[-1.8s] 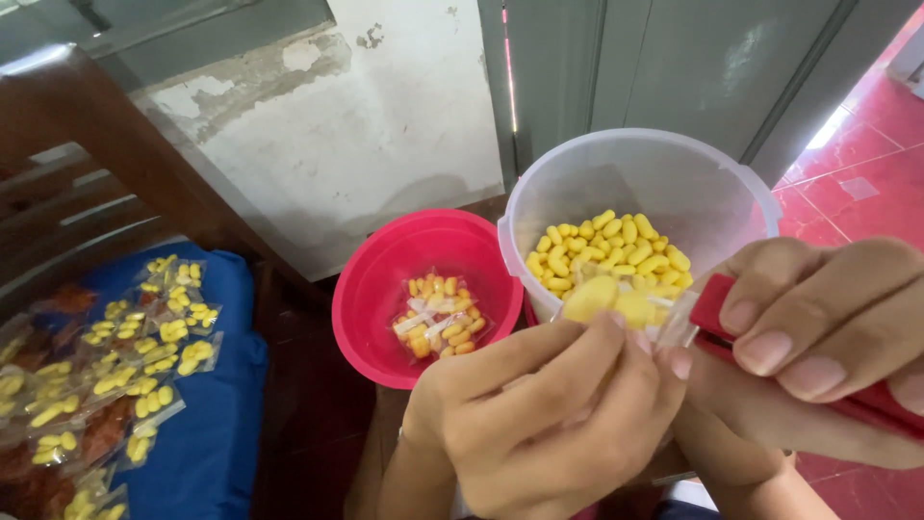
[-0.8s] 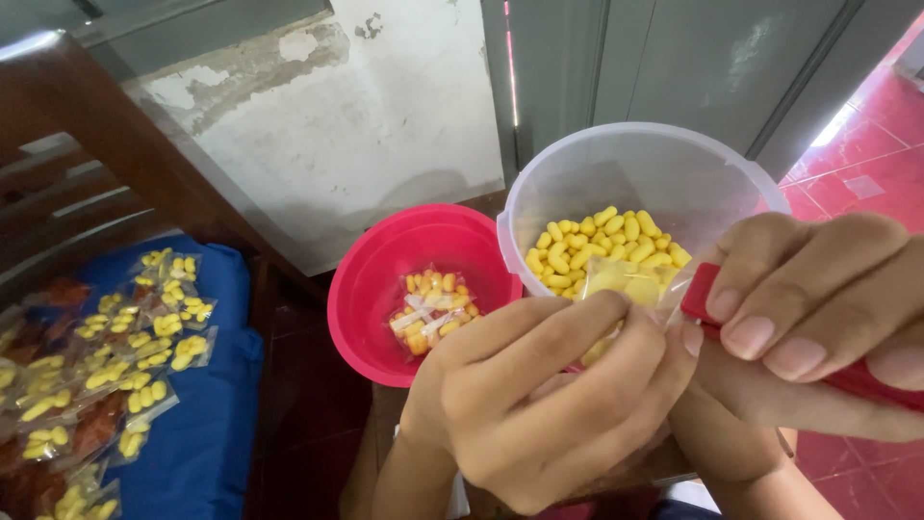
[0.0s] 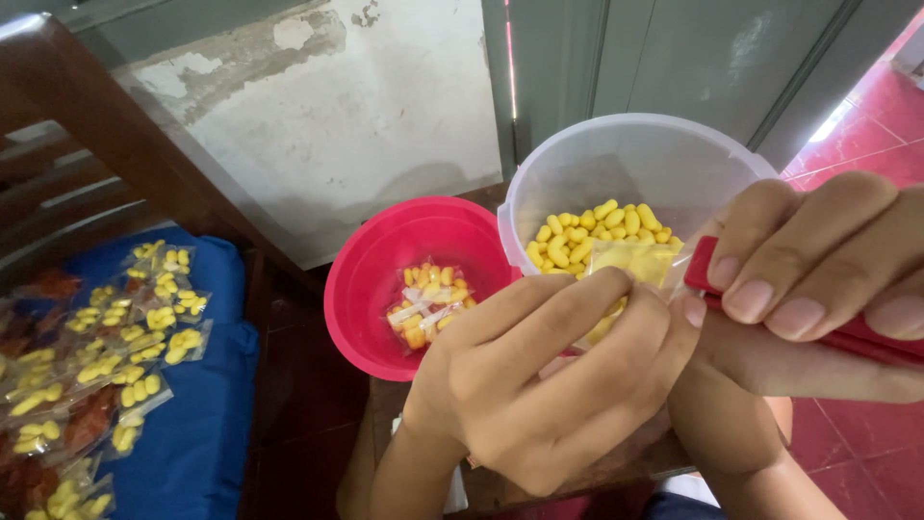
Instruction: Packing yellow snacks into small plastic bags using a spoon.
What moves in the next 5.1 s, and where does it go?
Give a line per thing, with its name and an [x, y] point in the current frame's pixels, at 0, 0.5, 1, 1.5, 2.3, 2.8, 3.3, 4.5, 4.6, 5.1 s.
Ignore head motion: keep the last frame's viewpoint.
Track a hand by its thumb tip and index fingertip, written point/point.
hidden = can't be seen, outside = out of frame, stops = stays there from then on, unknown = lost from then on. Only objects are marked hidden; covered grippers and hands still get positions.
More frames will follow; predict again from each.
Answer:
small clear bag of yellow snacks: [627, 280] [621, 275] [619, 345] [599, 376] [632, 338] [603, 287] [575, 257] [574, 281] [575, 285] [590, 285]
red stapler: [808, 311] [799, 302] [795, 320] [782, 339] [833, 303] [814, 318] [811, 286] [791, 338] [791, 343] [785, 347]
left hand: [677, 335]/[691, 310] [662, 333]/[678, 311] [642, 332]/[642, 258] [590, 319]/[626, 236] [631, 340]/[660, 239] [604, 295]/[622, 249] [587, 258]/[605, 228] [621, 310]/[624, 273] [622, 312]/[625, 265] [629, 304]/[624, 254]
right hand: outside/[841, 330] outside/[836, 311] [909, 337]/[793, 329] [720, 320]/[708, 371] outside/[796, 303] [896, 332]/[841, 373] [734, 308]/[877, 290] [871, 347]/[831, 372] [841, 362]/[834, 384] [889, 377]/[818, 386]

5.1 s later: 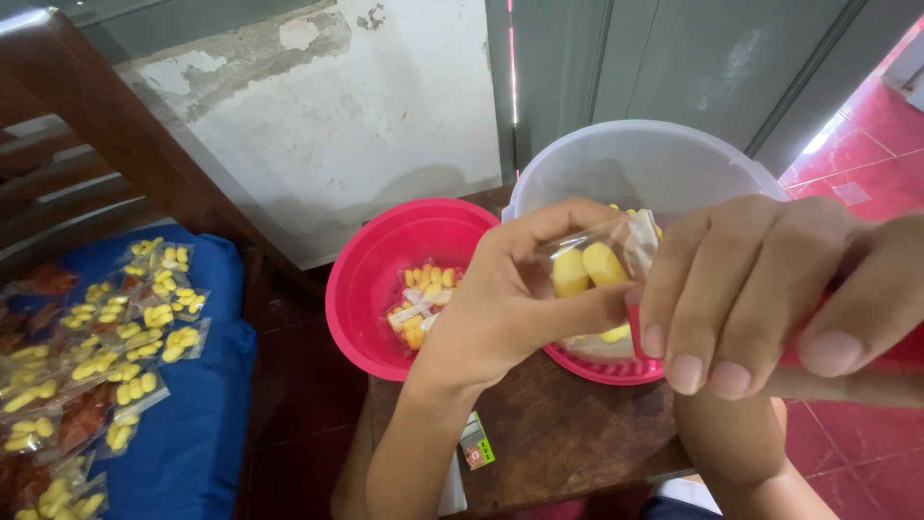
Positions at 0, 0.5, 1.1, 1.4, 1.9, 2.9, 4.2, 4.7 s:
small clear bag of yellow snacks: [599, 277] [610, 284] [633, 301] [629, 291] [598, 282] hidden [530, 297] [551, 301]
red stapler: [791, 332] [808, 340] [812, 364] [808, 338] [802, 281] [774, 302] [807, 437] [635, 474]
left hand: [637, 296]/[633, 248] [659, 302]/[653, 258] [672, 308]/[671, 284] [667, 294]/[666, 272] [638, 308]/[647, 156] [648, 307]/[646, 257] [558, 320]/[565, 215] [598, 342]/[594, 295]
right hand: [891, 359]/[824, 369] [864, 344]/[849, 373] [917, 366]/[847, 396] outside/[847, 360] [907, 275]/[712, 325] [829, 287]/[700, 363] [823, 404]/[756, 421] outside/[603, 447]

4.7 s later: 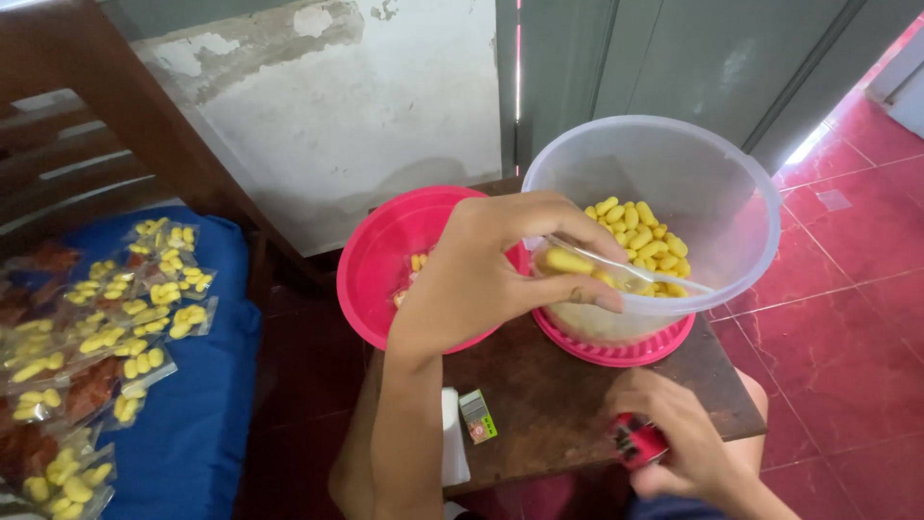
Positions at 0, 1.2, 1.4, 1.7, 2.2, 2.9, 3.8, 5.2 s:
small clear bag of yellow snacks: [577, 266] [548, 245] [557, 231] [576, 226] [618, 245] [623, 263] [633, 261] [622, 280]
red stapler: [638, 438] [724, 288] [721, 265] [780, 242] [796, 257] [790, 257] [804, 251] [809, 236]
left hand: [619, 302]/[617, 260] [598, 267]/[604, 209] [591, 236]/[601, 187] [610, 238]/[598, 137] [655, 251]/[673, 192] [657, 246]/[666, 169] [647, 237]/[670, 169] [630, 269]/[658, 207]
right hand: [643, 486]/[607, 416] [632, 283]/[679, 260] [627, 274]/[680, 250] [859, 237]/[798, 217] [896, 275]/[837, 261] [894, 297]/[820, 267] [901, 277]/[797, 260] [923, 268]/[723, 277]

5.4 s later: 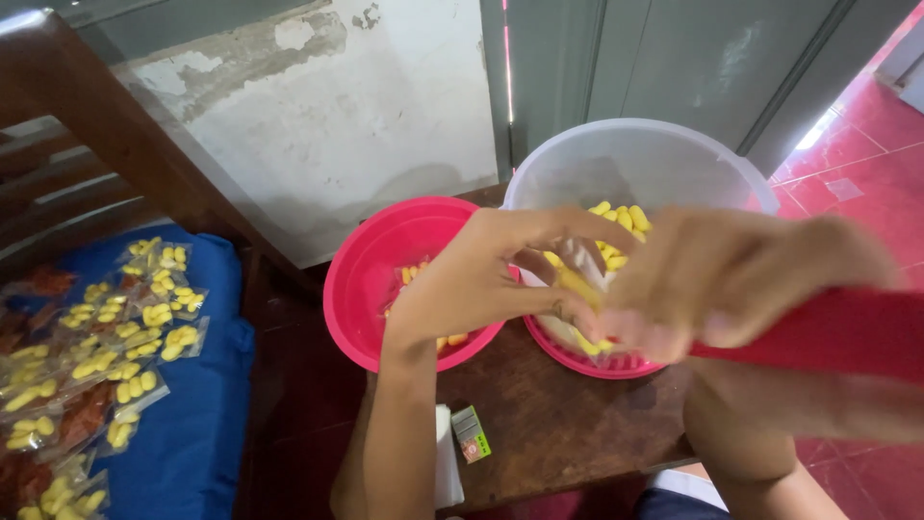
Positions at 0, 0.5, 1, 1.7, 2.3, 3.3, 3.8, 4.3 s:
small clear bag of yellow snacks: [580, 296] [574, 295] [622, 283] [620, 239] [575, 224] [458, 449] [447, 451] [409, 326]
red stapler: [808, 332] outside [595, 451] [611, 471] stops
left hand: [603, 325]/[629, 256] [600, 349]/[589, 289] [659, 318]/[637, 284] [666, 278]/[630, 237] [610, 262]/[571, 209] [469, 447]/[442, 433] [465, 482]/[440, 438] [454, 468]/[416, 441]
right hand: outside/[722, 340] outside/[623, 453] [585, 479]/[584, 411] [497, 505]/[468, 453] [462, 518]/[445, 463] [465, 474]/[447, 462] [479, 465]/[458, 432] [424, 323]/[400, 312]

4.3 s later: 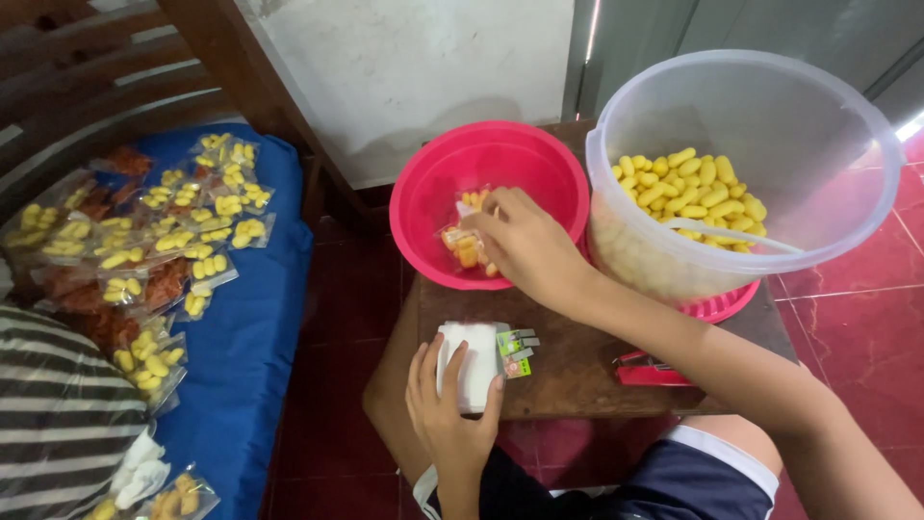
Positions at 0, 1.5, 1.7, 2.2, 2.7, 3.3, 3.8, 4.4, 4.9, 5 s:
small clear bag of yellow snacks: [469, 243] [491, 215] [491, 215] [491, 215] [491, 215] [491, 215] hidden hidden hidden hidden
empty small clear plastic bag: [471, 361] [468, 368] [468, 367] [467, 367] [538, 329] [660, 249] [718, 209] [713, 210] [721, 233] [733, 281]
left hand: [497, 375]/[465, 346] [495, 379]/[449, 352] [495, 378]/[446, 347] [498, 379]/[433, 345] [472, 408]/[414, 358] [636, 193]/[679, 194] [777, 132]/[833, 100] [723, 125]/[719, 134] [704, 143]/[723, 156] [722, 161]/[734, 176]
right hand: [488, 239]/[467, 224] [491, 362]/[464, 333] [488, 353]/[460, 332] [498, 342]/[458, 338] [602, 301]/[570, 297] [780, 168]/[714, 186] [794, 127]/outside [751, 137]/[782, 75] [769, 170]/[810, 77] [779, 196]/[753, 126]

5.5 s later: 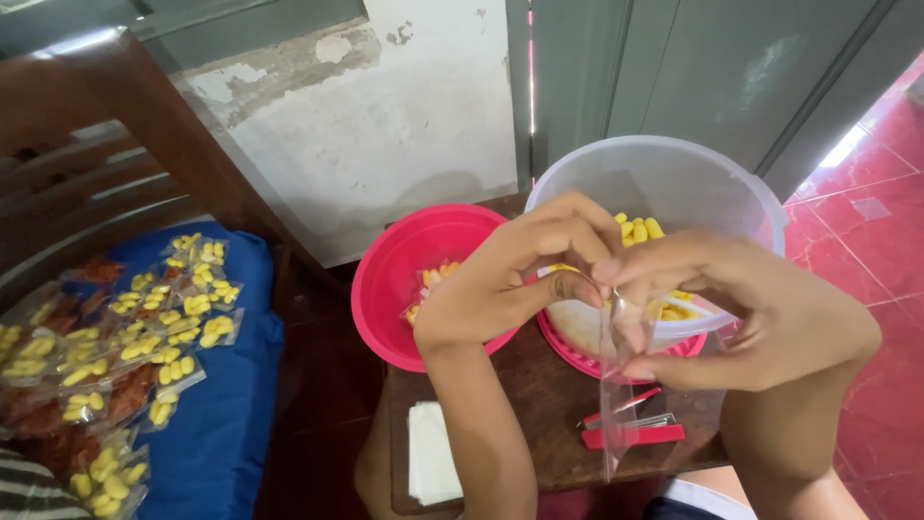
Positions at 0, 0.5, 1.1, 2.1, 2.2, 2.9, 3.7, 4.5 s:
empty small clear plastic bag: [618, 378] [538, 304] [540, 271] [550, 268] [548, 268] [553, 269] [585, 253] [573, 226]
white plastic spoon: [681, 303] [681, 303] [681, 303] [681, 303] [681, 303] [681, 303] [618, 270] [628, 282]
left hand: [604, 287]/[611, 286] [554, 276]/[599, 217] [588, 291]/[609, 218] [594, 312]/[587, 266] [587, 311]/[595, 239] [555, 299]/[582, 241] [531, 256]/[575, 204] [531, 245]/[573, 186]
right hand: [633, 375]/[604, 275] [625, 346]/[579, 263] [621, 267]/[569, 191] [702, 319]/[623, 150] [699, 314]/[616, 162] [687, 329]/[624, 256] [669, 247]/[639, 252] [673, 238]/[645, 247]

